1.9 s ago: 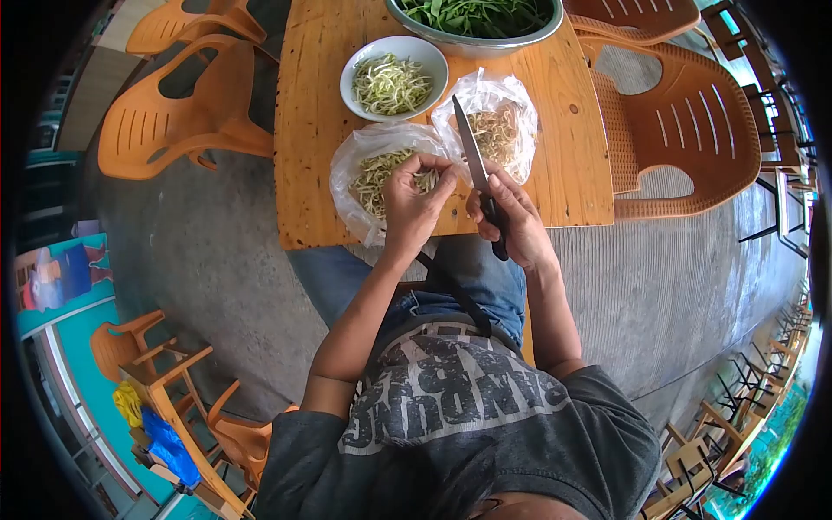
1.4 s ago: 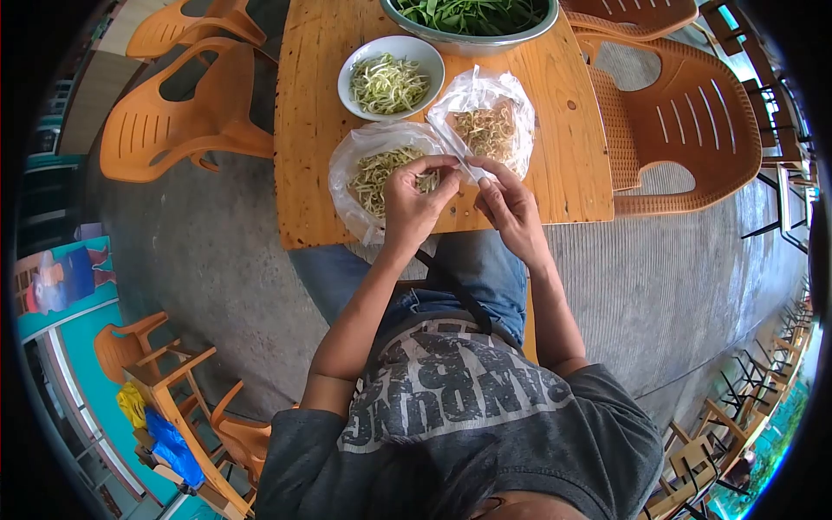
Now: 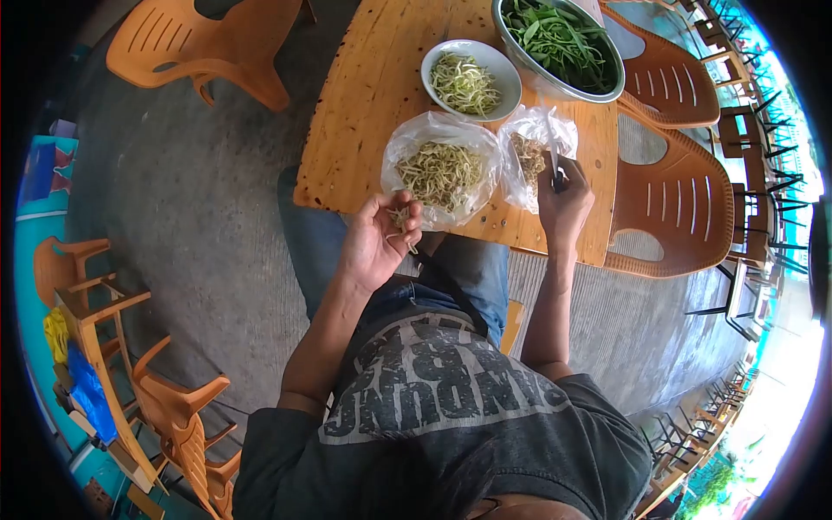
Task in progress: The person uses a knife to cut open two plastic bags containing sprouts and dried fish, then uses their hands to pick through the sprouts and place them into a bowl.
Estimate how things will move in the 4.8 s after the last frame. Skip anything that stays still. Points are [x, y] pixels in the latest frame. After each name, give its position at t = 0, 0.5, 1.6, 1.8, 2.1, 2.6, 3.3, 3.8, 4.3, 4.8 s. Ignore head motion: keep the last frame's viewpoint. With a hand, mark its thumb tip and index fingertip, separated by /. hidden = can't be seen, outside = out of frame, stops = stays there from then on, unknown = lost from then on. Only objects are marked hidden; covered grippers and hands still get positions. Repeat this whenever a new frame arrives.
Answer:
black-handled kitchen knife: [554, 164] [573, 165] [552, 176] [515, 169] [458, 153] [494, 168] [479, 175] [463, 171] [482, 170] [481, 172]
small handful of bean sprouts: [399, 222] [422, 184] [467, 71] hidden hidden hidden hidden hidden hidden hidden
left hand: [390, 196]/[403, 200] [406, 166]/[422, 154] [460, 29]/[479, 46] [473, 22]/[490, 43] [436, 85]/[447, 86] [433, 161]/[437, 154] [441, 184]/[446, 172] [438, 182]/[442, 170] [440, 178]/[438, 171] [445, 185]/[446, 175]
right hand: [547, 167]/[552, 158] [531, 177]/[530, 171] [526, 185]/[516, 183] [496, 183]/[493, 174] [467, 174]/[475, 160] [479, 169]/[478, 162] [461, 185]/[476, 178] [457, 184]/[466, 175] [470, 173]/[478, 163] [489, 175]/[470, 159]

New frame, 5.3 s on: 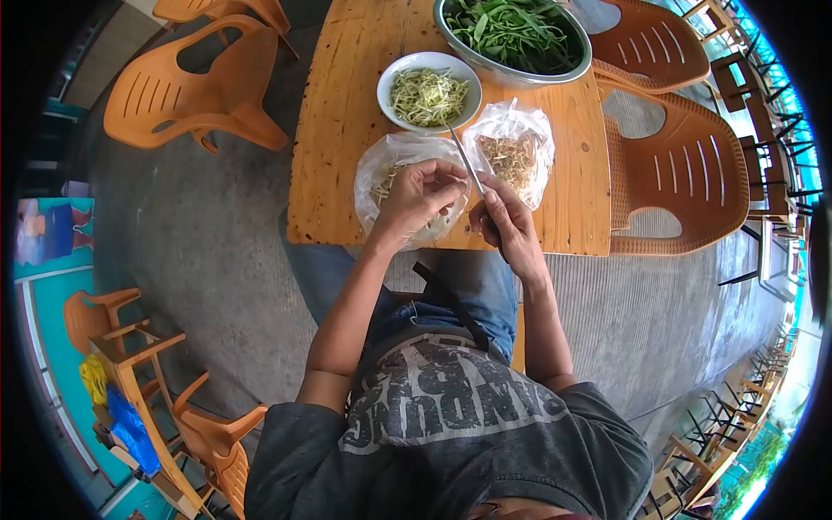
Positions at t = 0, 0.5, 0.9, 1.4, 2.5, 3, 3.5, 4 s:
black-handled kitchen knife: [474, 179] [496, 181] [537, 173] [410, 163] [514, 164] [533, 172] [546, 181] [558, 175]
small handful of bean sprouts: [455, 181] [475, 188] hidden hidden hidden hidden [499, 195] [490, 194]
left hand: [463, 188]/[466, 179] [489, 193]/[491, 190] [447, 233]/[459, 233] [350, 220]/[359, 228] [470, 181]/[472, 188] [503, 204]/[509, 199] stops
right hand: [492, 194]/[473, 176] [507, 197]/[496, 183] [523, 180]/[528, 177] [424, 185]/[433, 175] [487, 192]/[489, 166] [514, 195]/[525, 161] [520, 202]/[536, 170] [538, 189]/[550, 163]

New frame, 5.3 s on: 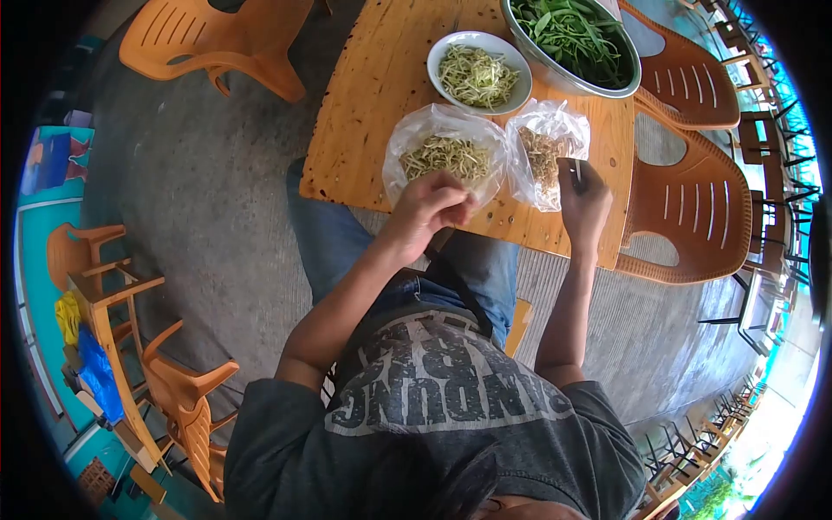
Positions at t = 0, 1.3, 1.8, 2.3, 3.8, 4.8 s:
black-handled kitchen knife: [577, 166] [532, 149] [544, 170] [553, 177] [399, 151] [546, 158]
small handful of bean sprouts: hidden [426, 176] hidden hidden hidden [477, 155]
left hand: [459, 191]/[462, 189] [418, 155]/[437, 155] [500, 174]/[505, 175] [539, 178]/[539, 177] [396, 181]/[382, 186] [482, 143]/[488, 149]
right hand: [564, 165]/[569, 161] [499, 155]/[497, 149] [519, 171]/[509, 167] [566, 194]/[547, 177] [422, 171]/[428, 162] [530, 166]/[519, 152]

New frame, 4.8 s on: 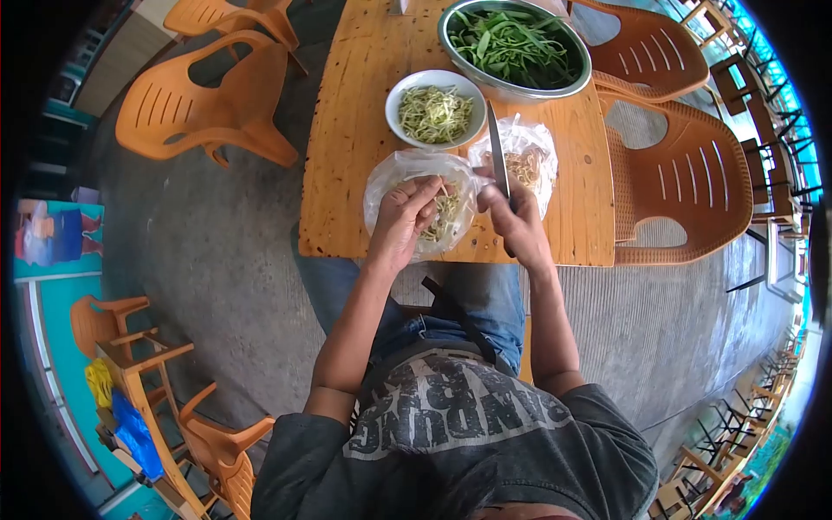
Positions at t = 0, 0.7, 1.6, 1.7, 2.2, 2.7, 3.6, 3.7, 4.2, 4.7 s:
black-handled kitchen knife: [501, 177] [519, 188] [515, 164] [528, 167] [403, 200] [444, 176] [555, 194] [549, 198] [554, 194] [542, 188]
small handful of bean sprouts: [437, 191] hidden [351, 250] [351, 247] [351, 232] [393, 198] [492, 195] [497, 192] [517, 182] [489, 212]
left hand: [437, 179]/[446, 183] [509, 191]/[510, 187] [344, 227]/[359, 234] [351, 221]/[359, 230] [373, 224]/[363, 232] [421, 201]/[417, 196] [518, 200]/[518, 195] [522, 198]/[523, 191] [536, 190]/[535, 185] [507, 219]/[507, 217]
right hand: [485, 188]/[476, 178] [531, 199]/[520, 186] [527, 188]/[525, 167] [527, 189]/[532, 181] [422, 209]/[421, 196] [446, 202]/[448, 193] [553, 201]/[542, 186] [564, 202]/[543, 185] [568, 202]/[549, 188] [537, 201]/[532, 191]

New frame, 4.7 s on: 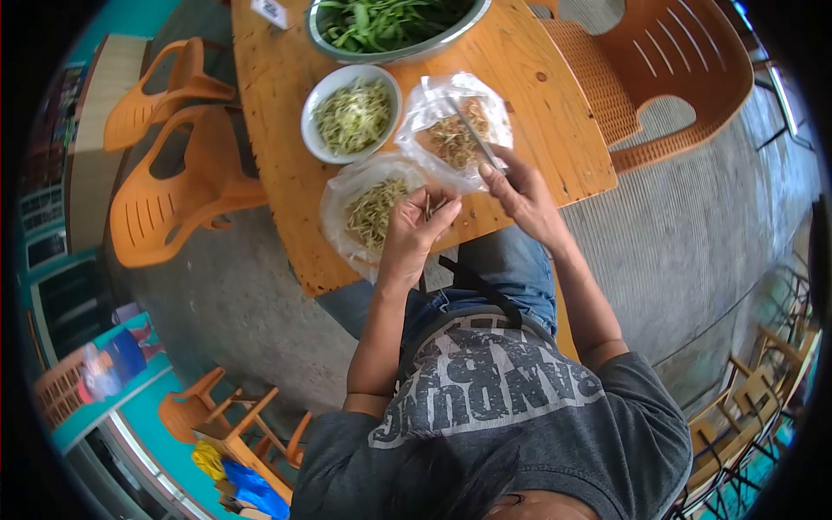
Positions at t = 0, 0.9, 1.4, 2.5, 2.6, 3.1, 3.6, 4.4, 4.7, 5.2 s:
black-handled kitchen knife: [484, 148] [373, 193] [391, 177] [420, 156] [426, 153] [464, 147] [429, 161] [472, 124] [467, 120] [407, 186]
small handful of bean sprouts: [432, 207] [336, 275] [348, 247] [373, 207] [376, 202] [400, 172] [401, 175] [332, 116] hidden hidden
left hand: [453, 205]/[455, 201] [320, 264]/[336, 258] [358, 238]/[366, 232] [399, 198]/[404, 192] [403, 193]/[407, 189] [425, 162]/[426, 155] [422, 166]/[426, 156] [312, 103]/[335, 92] [306, 101]/[333, 87] [353, 218]/[359, 202]
right hand: [481, 169]/[477, 154] [389, 213]/[404, 199] [390, 217]/[392, 211] [409, 200]/[395, 167] [421, 196]/[404, 162] [469, 167]/[459, 143] [445, 181]/[439, 150] [473, 142]/[479, 137] [482, 151]/[484, 138] [405, 197]/[404, 179]

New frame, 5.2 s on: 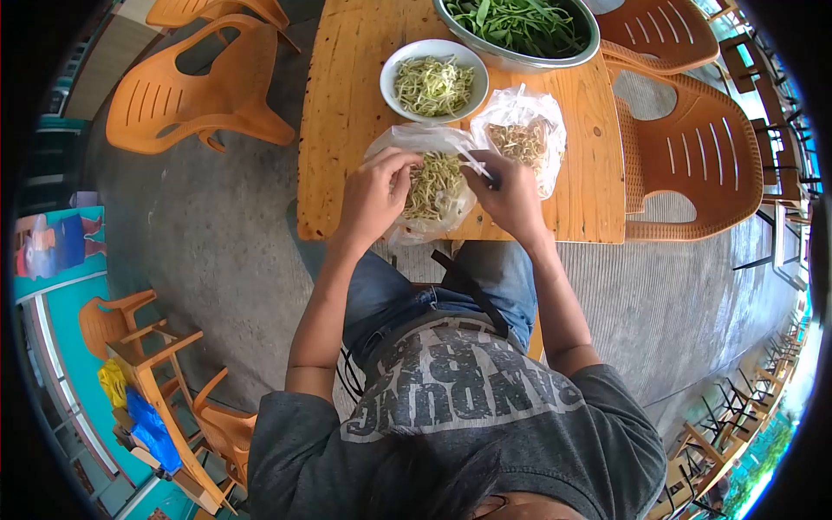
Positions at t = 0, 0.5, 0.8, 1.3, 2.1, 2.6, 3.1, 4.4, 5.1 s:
black-handled kitchen knife: [473, 164] [445, 146] [425, 164] [424, 155] [450, 146] [480, 137] [491, 141] [528, 168] [529, 166]
small handful of bean sprouts: hidden hidden hidden hidden [397, 187] [394, 180] [425, 155] [504, 154] [506, 165]
left hand: [407, 171]/[420, 158] [413, 175]/[412, 163] [398, 193]/[389, 186] [400, 190]/[395, 185] [409, 184]/[410, 168] [416, 174]/[417, 168] [434, 145]/[429, 143] [512, 160]/[510, 153] [512, 167]/[514, 166]
right hand: [469, 172]/[471, 157] [461, 170]/[466, 160] [438, 179]/[435, 162] [443, 176]/[445, 164] [439, 176]/[440, 172] [458, 170]/[461, 167] [482, 176]/[480, 172] [543, 173]/[521, 152] [540, 171]/[524, 162]

